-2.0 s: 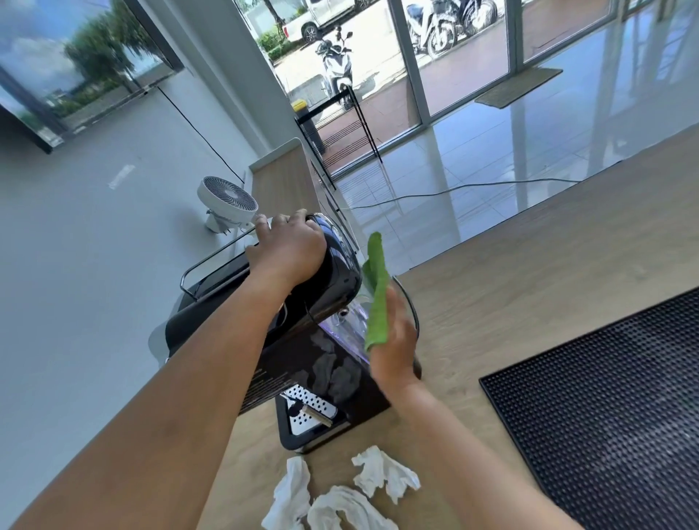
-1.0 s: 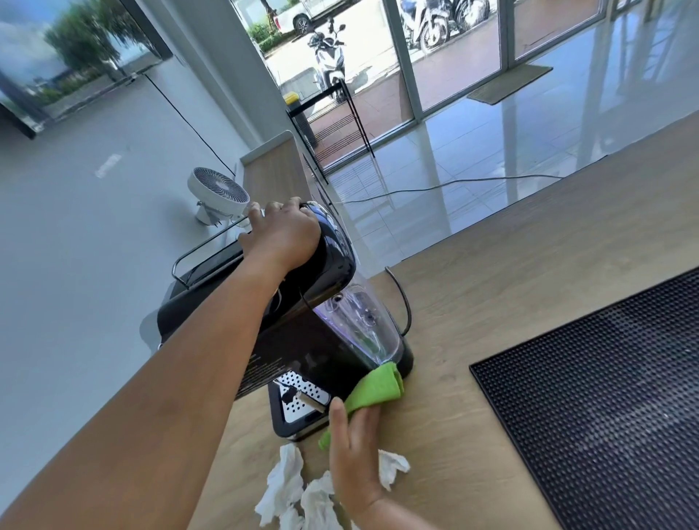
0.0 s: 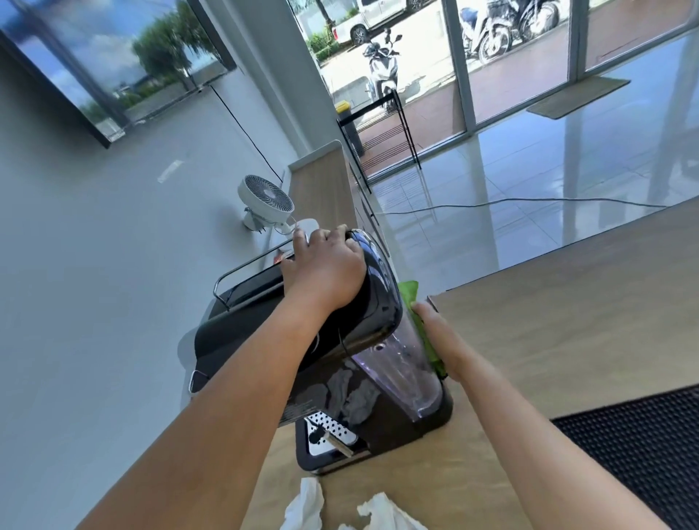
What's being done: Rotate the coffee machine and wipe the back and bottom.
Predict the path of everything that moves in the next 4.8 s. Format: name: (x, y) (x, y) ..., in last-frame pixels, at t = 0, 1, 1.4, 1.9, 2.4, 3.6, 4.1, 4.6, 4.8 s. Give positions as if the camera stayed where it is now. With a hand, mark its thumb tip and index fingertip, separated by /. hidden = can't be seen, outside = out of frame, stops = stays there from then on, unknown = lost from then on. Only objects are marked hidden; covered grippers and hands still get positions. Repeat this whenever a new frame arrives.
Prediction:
green cloth: (419, 319) (386, 243) (413, 293) (423, 330) (423, 327) (414, 306) (435, 350) (413, 302) (426, 343)
right hand: (410, 301)/(400, 325) (385, 246)/(361, 266) (410, 301)/(395, 327) (391, 284)/(389, 307) (386, 282)/(382, 305) (377, 259)/(368, 280) (404, 300)/(392, 323) (415, 296)/(397, 324) (418, 310)/(396, 331)

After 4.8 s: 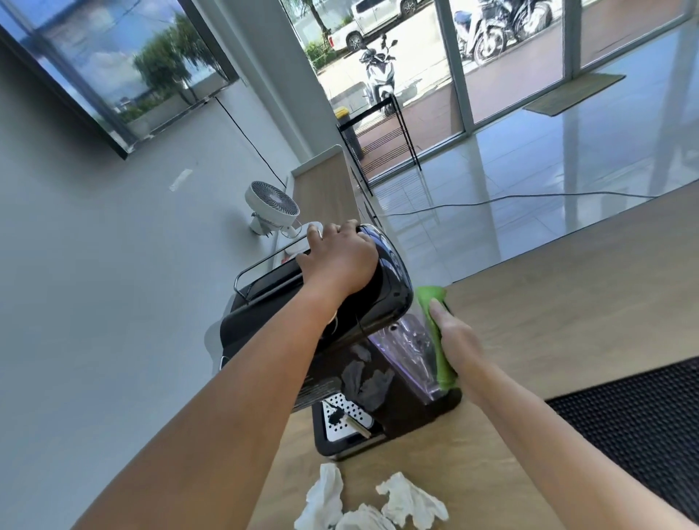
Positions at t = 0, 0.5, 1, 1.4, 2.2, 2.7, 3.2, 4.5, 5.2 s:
green cloth: (436, 330) (430, 364) (432, 377) (432, 374) (453, 382) (370, 343) (371, 370) (445, 400) (418, 386)
left hand: (354, 234)/(352, 220) (355, 238)/(351, 221) (348, 236)/(343, 217) (349, 238)/(345, 219) (368, 235)/(352, 215) (309, 275)/(291, 259) (304, 277)/(288, 261) stops
right hand: (427, 299)/(407, 320) (440, 344)/(437, 328) (430, 378)/(453, 367) (425, 376)/(444, 357) (452, 374)/(463, 363) (363, 374)/(351, 340) (390, 382)/(343, 378) (468, 413)/(431, 414) (442, 391)/(392, 399)

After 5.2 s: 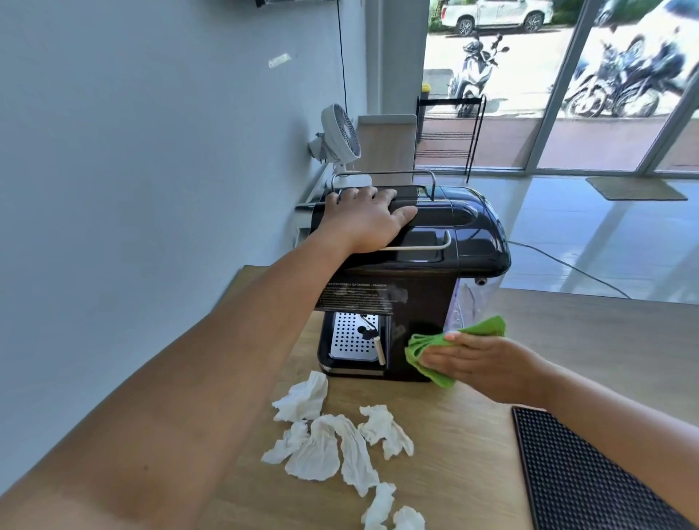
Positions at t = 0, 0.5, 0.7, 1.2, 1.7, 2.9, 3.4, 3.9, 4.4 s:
black espresso machine: (399, 271) (399, 271) (399, 271) (399, 271) (399, 271) (409, 275) (424, 279) stops
green cloth: (446, 346) (434, 327) (407, 288) (401, 292) (468, 336) (512, 205) (515, 201) (529, 241) (524, 242)
left hand: (410, 206)/(389, 189) (409, 208)/(390, 190) (410, 209)/(390, 191) (409, 208)/(388, 191) (401, 172)/(388, 179) (373, 185)/(373, 187) (376, 198)/(370, 207) (369, 205)/(365, 216) (367, 207)/(366, 213)
right hand: (461, 360)/(421, 345) (444, 341)/(408, 317) (403, 313)/(377, 279) (403, 314)/(372, 285) (479, 319)/(447, 293) (507, 189)/(499, 195) (506, 189)/(502, 194) (502, 219)/(488, 225) (516, 215)/(496, 223)

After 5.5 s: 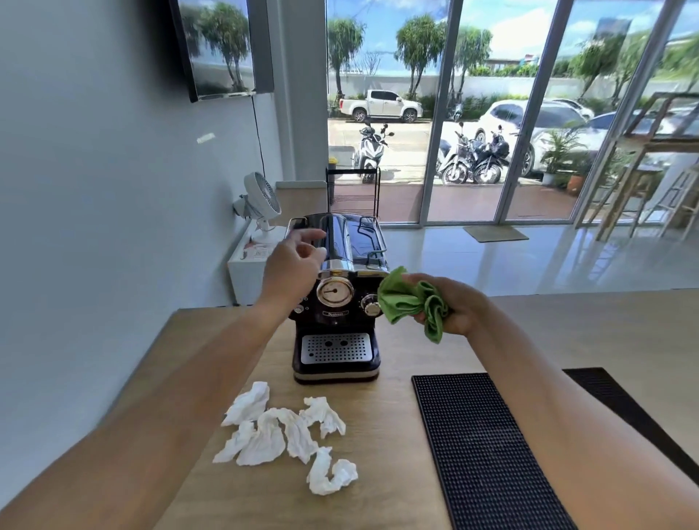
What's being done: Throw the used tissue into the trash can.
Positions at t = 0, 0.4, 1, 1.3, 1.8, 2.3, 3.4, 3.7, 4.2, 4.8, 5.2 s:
green cloth: (413, 301) (481, 410) outside (561, 520) (515, 504) (481, 508) stops
crumpled white tissues: (284, 433) (284, 433) (284, 433) (284, 433) (284, 433) (294, 430) (243, 480) outside outside outside outside
left hand: (322, 248)/(322, 237) (445, 390)/(426, 372) (515, 504)/(502, 462) (497, 486)/(485, 488) (448, 462)/(454, 441) (270, 434)/(260, 392) (194, 506)/(206, 489) outside outside outside outside
right hand: (401, 279)/(396, 289) (451, 352)/(445, 352) (517, 454)/(509, 456) (520, 451)/(515, 456) (509, 451)/(511, 426) (337, 483)/(311, 452) (265, 457)/(262, 463) outside outside outside outside

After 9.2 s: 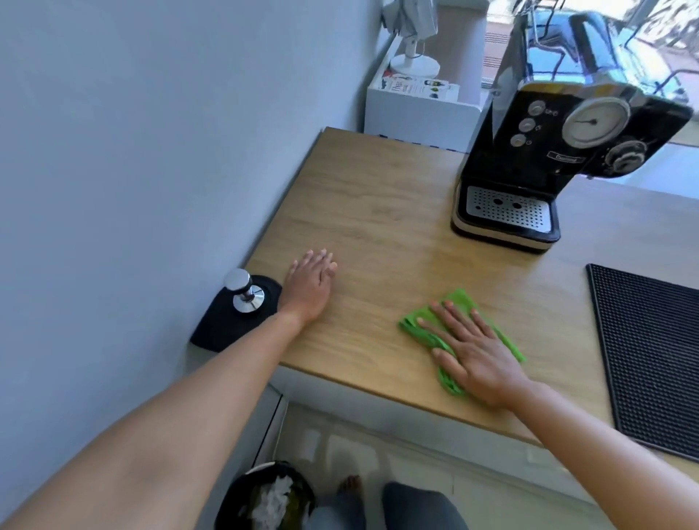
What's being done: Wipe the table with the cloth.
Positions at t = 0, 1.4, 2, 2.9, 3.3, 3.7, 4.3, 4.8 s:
green cloth: (459, 341) (430, 253) (403, 197) (333, 220) (404, 220) (373, 336) (456, 354) (487, 307)
left hand: (330, 263)/(330, 251) (302, 241)/(288, 227) (297, 243)/(285, 224) (293, 238)/(283, 220) (297, 251)/(289, 230) (297, 247)/(284, 237) (396, 253)/(386, 237) (434, 263)/(428, 244)
right hand: (436, 349)/(422, 317) (402, 251)/(402, 227) (382, 193)/(386, 175) (310, 225)/(304, 206) (378, 223)/(378, 201) (356, 360)/(332, 333) (426, 367)/(418, 328) (459, 304)/(468, 273)

